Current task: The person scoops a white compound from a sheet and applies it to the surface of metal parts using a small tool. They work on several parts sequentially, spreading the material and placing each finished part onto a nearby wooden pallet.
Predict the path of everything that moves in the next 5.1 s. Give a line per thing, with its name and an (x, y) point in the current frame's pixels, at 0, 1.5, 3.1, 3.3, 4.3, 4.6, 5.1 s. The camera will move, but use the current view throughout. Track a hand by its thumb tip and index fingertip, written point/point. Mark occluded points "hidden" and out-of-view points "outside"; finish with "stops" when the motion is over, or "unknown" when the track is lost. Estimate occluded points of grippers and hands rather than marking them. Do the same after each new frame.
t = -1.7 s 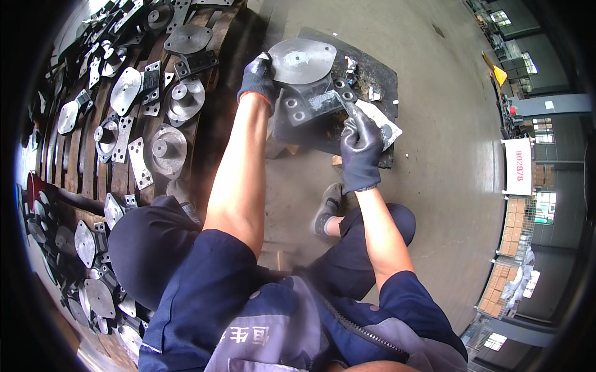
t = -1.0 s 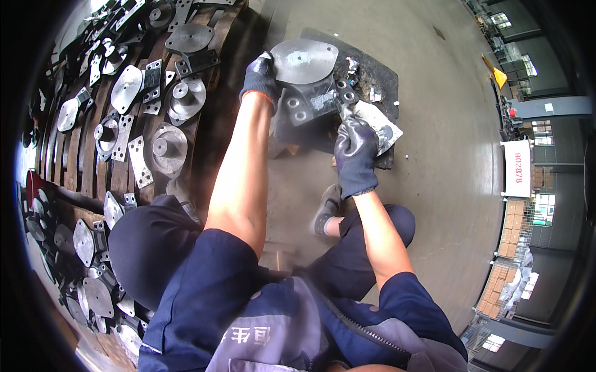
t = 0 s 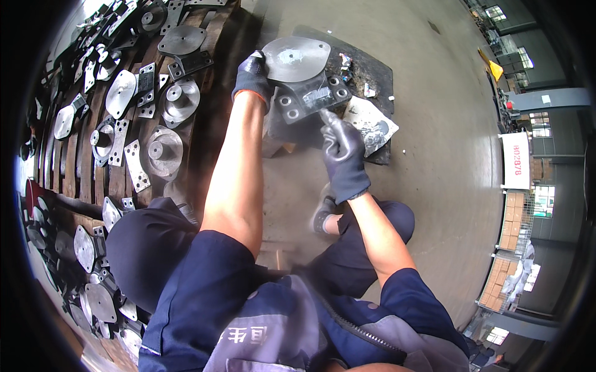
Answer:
metal bracket with oval plate: (301, 76) (297, 76) (296, 77) (297, 78) (309, 89) (306, 90) (75, 161)
small metal spatula: (324, 113) (332, 104) (335, 97) (351, 94) (351, 65) (347, 55) (326, 37)
left hand: (261, 50)/(271, 55) (257, 49)/(268, 51) (257, 49)/(267, 53) (260, 48)/(270, 53) (280, 84)/(289, 79) (287, 74)/(280, 73) (90, 150)/(88, 147)
right hand: (328, 135)/(324, 124) (336, 121)/(332, 119) (335, 127)/(334, 112) (354, 117)/(348, 106) (349, 77)/(338, 68) (338, 74)/(339, 49) (334, 52)/(312, 46)

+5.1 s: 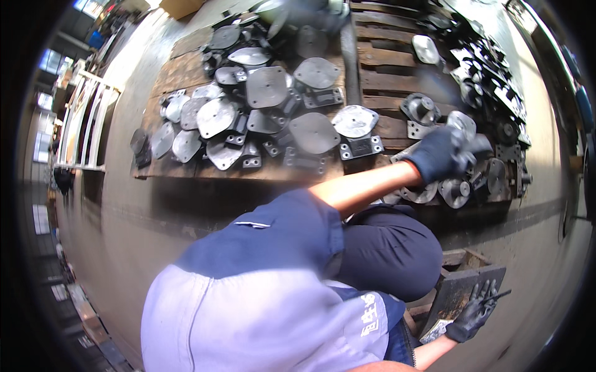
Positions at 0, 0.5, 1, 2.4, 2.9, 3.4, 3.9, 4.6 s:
metal bracket with oval plate: (466, 151) (194, 79) (199, 104) (237, 123) (237, 123) hidden hidden hidden
metal bracket with oval plate: (418, 191) (418, 191) (418, 191) (419, 182) (420, 178) (458, 249) (458, 317) (463, 258)
small metal spatula: (499, 296) (506, 319) (508, 313) (479, 327) (456, 269) (462, 259) (485, 325) (468, 330)
left hand: (461, 156)/(460, 148) (181, 73)/(183, 81) (189, 107)/(184, 117) (418, 189)/(430, 172) (426, 183)/(425, 170) (464, 251)/(469, 239) (480, 316)/(476, 314) (479, 235)/(475, 234)
right hand: (490, 304)/(493, 288) (473, 316)/(490, 310) (490, 320)/(497, 310) (470, 336)/(474, 322) (451, 276)/(443, 266) (449, 259)/(454, 256) (472, 335)/(470, 331) (454, 335)/(457, 325)

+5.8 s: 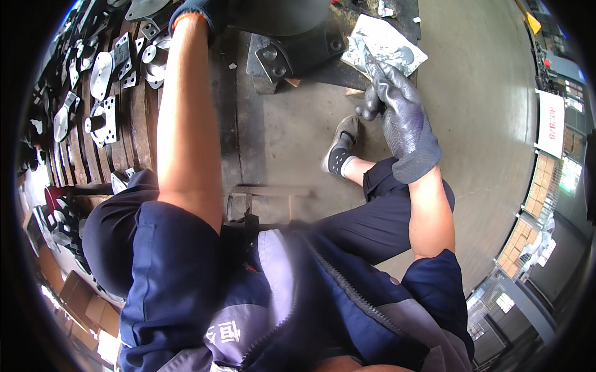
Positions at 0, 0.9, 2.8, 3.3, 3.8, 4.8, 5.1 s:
metal bracket with oval plate: (287, 23) (296, 10) (279, 13) (291, 6) (289, 12) (292, 12) (294, 11)
small metal spatula: (366, 56) (373, 68) (393, 85) (340, 55) (305, 42) (324, 40) (329, 43)
right hand: (379, 76)/(363, 70) (375, 84)/(367, 85) (399, 100)/(398, 96) (365, 82)/(354, 64) (336, 55)/(320, 44) (336, 38)/(348, 36) (344, 43)/(352, 49)

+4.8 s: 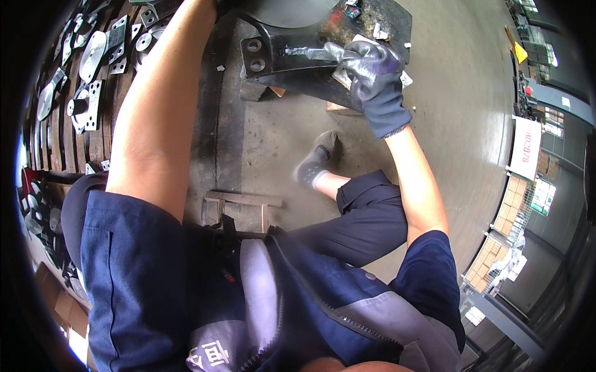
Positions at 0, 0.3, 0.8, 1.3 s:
right hand: (333, 53)/(344, 53) (339, 59)/(345, 66) (322, 51)/(342, 52) (343, 76)/(341, 60)

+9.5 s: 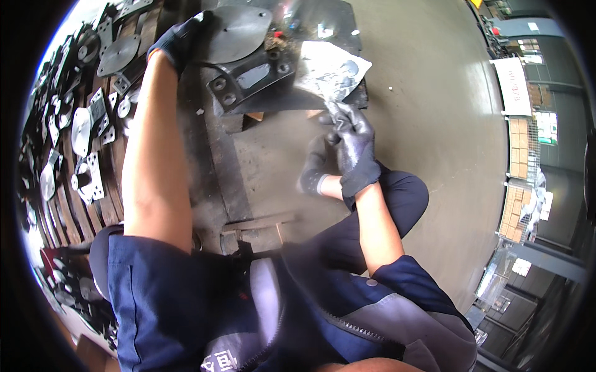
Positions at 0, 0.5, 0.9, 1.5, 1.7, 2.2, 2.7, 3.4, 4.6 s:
metal bracket with oval plate: hidden (236, 54) (238, 53) (248, 50) (249, 52) (249, 51) (250, 51) (250, 51) (238, 55)
small metal spatula: (331, 105) (359, 95) (352, 100) (288, 71) (290, 74) (289, 76) (284, 76) (272, 83) (359, 96)
right hand: (332, 120)/(329, 108) (369, 108)/(367, 105) (361, 106)/(356, 106) (306, 95)/(299, 77) (301, 95)/(300, 80) (298, 104)/(298, 85) (296, 100)/(294, 85) (282, 107)/(282, 93) (365, 112)/(364, 104)

